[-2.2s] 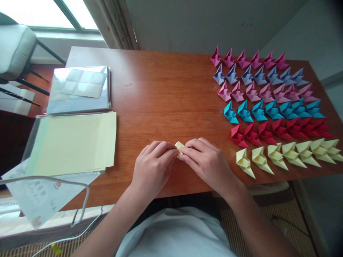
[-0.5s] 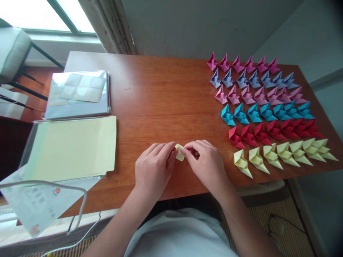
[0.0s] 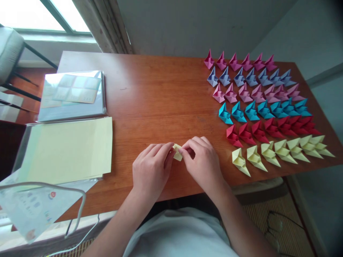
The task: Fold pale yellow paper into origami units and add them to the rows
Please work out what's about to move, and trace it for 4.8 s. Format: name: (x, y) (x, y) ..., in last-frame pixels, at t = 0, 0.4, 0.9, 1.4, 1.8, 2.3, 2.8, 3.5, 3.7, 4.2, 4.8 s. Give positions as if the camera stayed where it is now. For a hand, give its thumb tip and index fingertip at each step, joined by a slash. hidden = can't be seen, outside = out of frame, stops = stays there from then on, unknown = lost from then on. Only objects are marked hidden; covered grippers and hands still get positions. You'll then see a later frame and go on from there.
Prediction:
pale yellow origami boat: (177, 152) (178, 152) (178, 153) (177, 156) (181, 155) (187, 156) (184, 152) (182, 157) (182, 155) (183, 153) (183, 152)
left hand: (173, 150)/(174, 147) (173, 149)/(174, 147) (173, 150)/(177, 145) (173, 154)/(178, 148) (181, 158)/(177, 159) (191, 161)/(182, 160) (186, 157)/(179, 157) (186, 158)/(177, 162) (183, 152)/(178, 161) (187, 151)/(181, 158) (186, 160)/(184, 158)
right hand: (180, 148)/(184, 155) (179, 147)/(184, 152) (180, 148)/(183, 150) (180, 152)/(182, 154) (179, 154)/(179, 153) (185, 151)/(186, 156) (190, 148)/(184, 155) (182, 160)/(193, 170) (183, 158)/(191, 167) (187, 154)/(185, 158) (186, 154)/(187, 158)

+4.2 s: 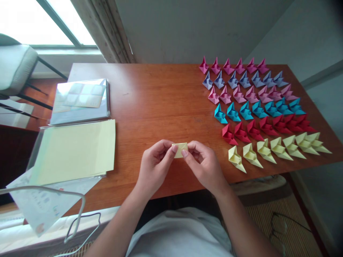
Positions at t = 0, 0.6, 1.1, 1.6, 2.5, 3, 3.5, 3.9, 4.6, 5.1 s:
pale yellow origami boat: (180, 150) (180, 149) (180, 155) (181, 155) (177, 159) (180, 150) (178, 153) (177, 151) (177, 148) (180, 148)
left hand: (182, 148)/(178, 155) (182, 157)/(180, 156) (186, 160)/(182, 159) (180, 161)/(183, 160) (181, 156)/(181, 156) (184, 152)/(179, 150) (181, 149)/(177, 154) (180, 148)/(176, 152) (182, 149)/(176, 148) (181, 150)/(177, 145)
right hand: (183, 151)/(181, 155) (182, 151)/(183, 155) (184, 151)/(186, 158) (181, 151)/(183, 158) (184, 161)/(178, 157) (184, 151)/(185, 154) (184, 152)/(182, 159) (182, 152)/(180, 158) (185, 156)/(175, 150) (193, 147)/(186, 145)

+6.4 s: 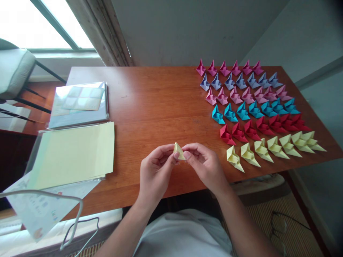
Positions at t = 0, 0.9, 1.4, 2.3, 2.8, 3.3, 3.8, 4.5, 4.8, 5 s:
left hand: (182, 155)/(179, 149) (183, 157)/(178, 152) (184, 158)/(181, 154) (185, 153)/(179, 150) (189, 156)/(184, 158) (184, 160)/(184, 163) (185, 160)/(184, 167) (178, 159)/(182, 162) stops
right hand: (184, 153)/(181, 152) (180, 150)/(179, 156) (183, 149)/(183, 157) (183, 150)/(182, 152) (187, 149)/(186, 151) (185, 156)/(184, 159) (187, 156)/(184, 158) (186, 159)/(184, 159) stops

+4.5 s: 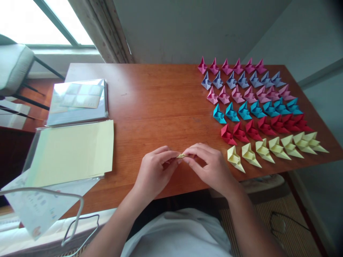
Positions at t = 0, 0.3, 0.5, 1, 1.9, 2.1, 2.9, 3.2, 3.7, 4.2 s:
pale yellow origami boat: (181, 156) (181, 158) (181, 158) (180, 156) (179, 150) (178, 151) (181, 148) (181, 146) (181, 147) (177, 145)
left hand: (178, 159)/(182, 162) (178, 160)/(181, 163) (178, 160)/(181, 162) (176, 158)/(180, 159) (171, 151)/(176, 152) (172, 153)/(177, 153) (165, 150)/(171, 151) (160, 148)/(163, 149) (162, 148)/(166, 148) (163, 148)/(167, 145)
right hand: (186, 158)/(184, 159) (186, 160)/(183, 161) (185, 161)/(183, 160) (185, 158)/(181, 157) (185, 153)/(181, 150) (183, 153)/(178, 152) (192, 148)/(190, 151) (201, 145)/(200, 149) (199, 146)/(199, 150) (194, 148)/(193, 149)

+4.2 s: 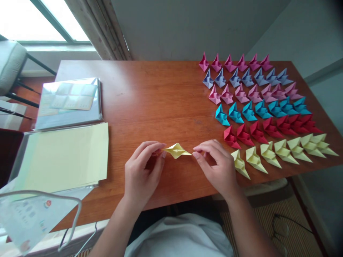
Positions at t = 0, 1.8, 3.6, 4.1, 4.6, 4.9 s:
pale yellow origami boat: (177, 151) outside (334, 139) (330, 141) stops
right hand: (196, 154)/(194, 154) outside outside/(341, 149) outside unknown

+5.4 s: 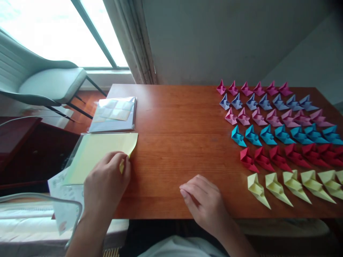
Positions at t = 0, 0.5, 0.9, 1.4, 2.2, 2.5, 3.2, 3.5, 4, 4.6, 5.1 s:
pale yellow paper sheet: (105, 156) (174, 157) (183, 166) (187, 173) (188, 168) (188, 169) (191, 169) (188, 166) stops
left hand: (127, 158)/(127, 159) (174, 179)/(176, 181) (184, 188)/(183, 192) (172, 180)/(176, 177) (204, 202)/(203, 175) (204, 202)/(203, 175) (180, 162)/(175, 163) stops
right hand: (186, 191)/(181, 195) (198, 180)/(191, 174) (204, 186)/(198, 177) (206, 179)/(204, 175) (207, 166)/(205, 155) (206, 167)/(204, 162) (212, 166)/(212, 167) (210, 160)/(209, 162) (213, 158)/(210, 161) stops

